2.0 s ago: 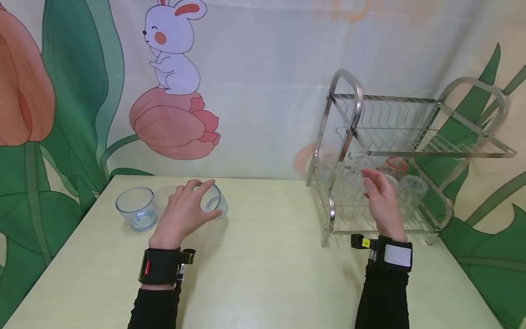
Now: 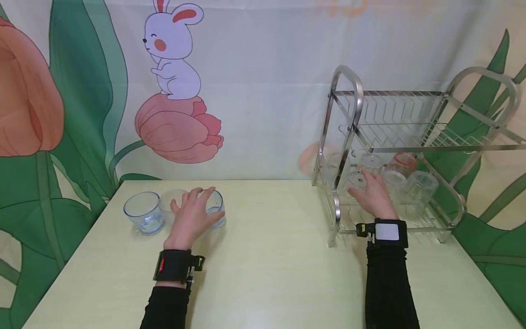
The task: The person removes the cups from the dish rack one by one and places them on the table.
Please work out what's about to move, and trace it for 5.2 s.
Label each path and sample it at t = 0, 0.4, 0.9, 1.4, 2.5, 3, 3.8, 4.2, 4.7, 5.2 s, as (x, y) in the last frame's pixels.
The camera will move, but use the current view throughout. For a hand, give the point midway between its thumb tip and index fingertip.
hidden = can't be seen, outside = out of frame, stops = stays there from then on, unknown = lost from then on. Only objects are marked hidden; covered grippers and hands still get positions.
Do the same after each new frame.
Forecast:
small blue-tinted glass: (213, 209) (215, 208) (214, 209) (202, 213) stops
wide clear faceted glass: (355, 187) (360, 191) (367, 190) (380, 184) (385, 179) (367, 181) (328, 193) (311, 196) (299, 195) (293, 195)
left hand: (218, 196) (220, 196) (219, 195) (224, 193) (226, 190) (229, 192) (248, 191) (265, 198) (270, 197) (268, 195)
right hand: (341, 176) (343, 181) (350, 182) (361, 171) (365, 172) (355, 175) (331, 187) (315, 188) (306, 187) (300, 184)

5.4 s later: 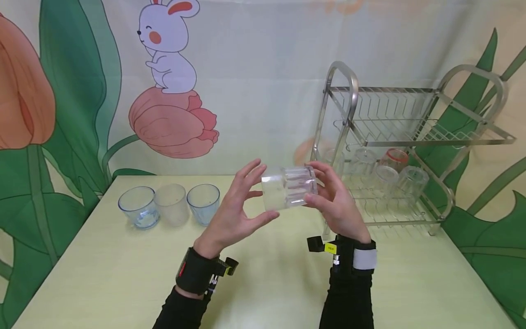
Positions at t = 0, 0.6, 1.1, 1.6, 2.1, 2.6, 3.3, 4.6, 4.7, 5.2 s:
wide clear faceted glass: (288, 188) (284, 190) (273, 196) (231, 199) (194, 210) (145, 228) (127, 233) (131, 236) stops
left hand: (266, 189) (262, 190) (256, 192) (221, 188) (191, 193) (155, 202) (142, 211) (145, 214) stops
right hand: (295, 178) (291, 177) (326, 172) (349, 169) (357, 165) (350, 167) (346, 167) (355, 169) stops

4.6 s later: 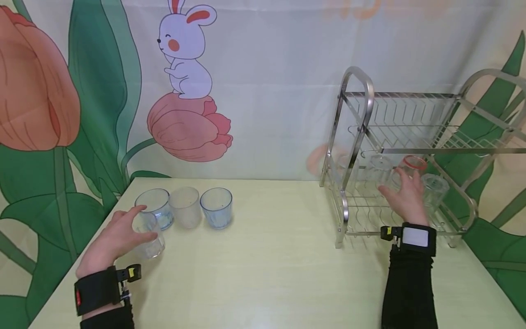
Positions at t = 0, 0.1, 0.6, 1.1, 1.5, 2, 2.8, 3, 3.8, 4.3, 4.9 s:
wide clear faceted glass: (148, 236) (148, 236) (145, 238) (144, 238) (144, 239) (144, 238) (128, 239) stops
smooth clear glass: (397, 187) (397, 187) (397, 187) (397, 188) (395, 187) (392, 191) (389, 190) (380, 188) (363, 194) (332, 200) (310, 193)
left hand: (160, 215) (160, 215) (160, 216) (160, 218) (158, 218) (159, 218) (167, 208) (173, 207) (209, 201) (213, 199) (219, 195)
right hand: (369, 175) (369, 175) (370, 176) (371, 177) (371, 176) (370, 178) (376, 170) (368, 170) (358, 180) (335, 185) (317, 181)

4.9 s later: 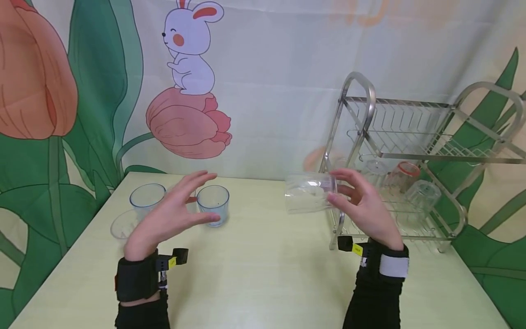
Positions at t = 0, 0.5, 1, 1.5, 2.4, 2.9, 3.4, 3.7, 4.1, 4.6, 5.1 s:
smooth clear glass: (311, 194) (289, 193) (278, 194) (268, 193) (258, 200) (229, 210) (214, 209) (202, 213) (187, 219) stops
left hand: (218, 192) (234, 193) (253, 190) (253, 188) (253, 191) (234, 196) (218, 195) (209, 198) (196, 202) stops
right hand: (316, 183) (296, 183) (285, 184) (277, 184) (295, 185) (340, 180) (366, 182) (375, 184) (383, 186) (383, 183) (388, 181)

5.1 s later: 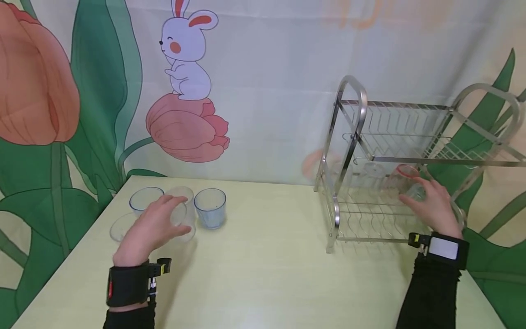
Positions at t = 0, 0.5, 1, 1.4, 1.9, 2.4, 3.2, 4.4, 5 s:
clear ribbed glass: (414, 200) (412, 201) (411, 201) (414, 205) (414, 209) (418, 209) (412, 208) (359, 201) (331, 195)
left hand: (192, 208) (193, 212) (190, 212) (191, 212) (191, 213) (197, 211) (217, 210) (239, 207) (247, 204)
right hand: (386, 183) (388, 187) (392, 186) (395, 189) (396, 192) (400, 190) (390, 192) (355, 190) (328, 187)

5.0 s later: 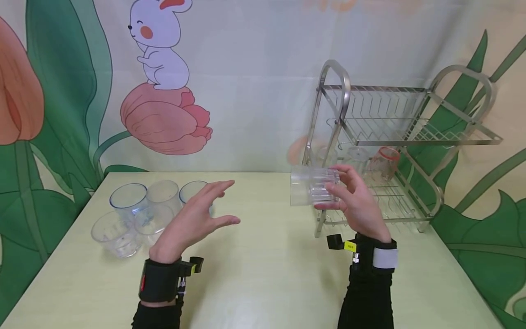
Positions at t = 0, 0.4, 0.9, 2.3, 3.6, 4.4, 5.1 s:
clear ribbed glass: (316, 186) (294, 189) (276, 193) (258, 202) (212, 234) (201, 231) (198, 232)
left hand: (234, 197) (242, 196) (246, 197) (239, 199) (213, 224) (207, 221) (204, 222)
right hand: (314, 175) (295, 178) (281, 181) (261, 190) (316, 198) (315, 159) (312, 148)

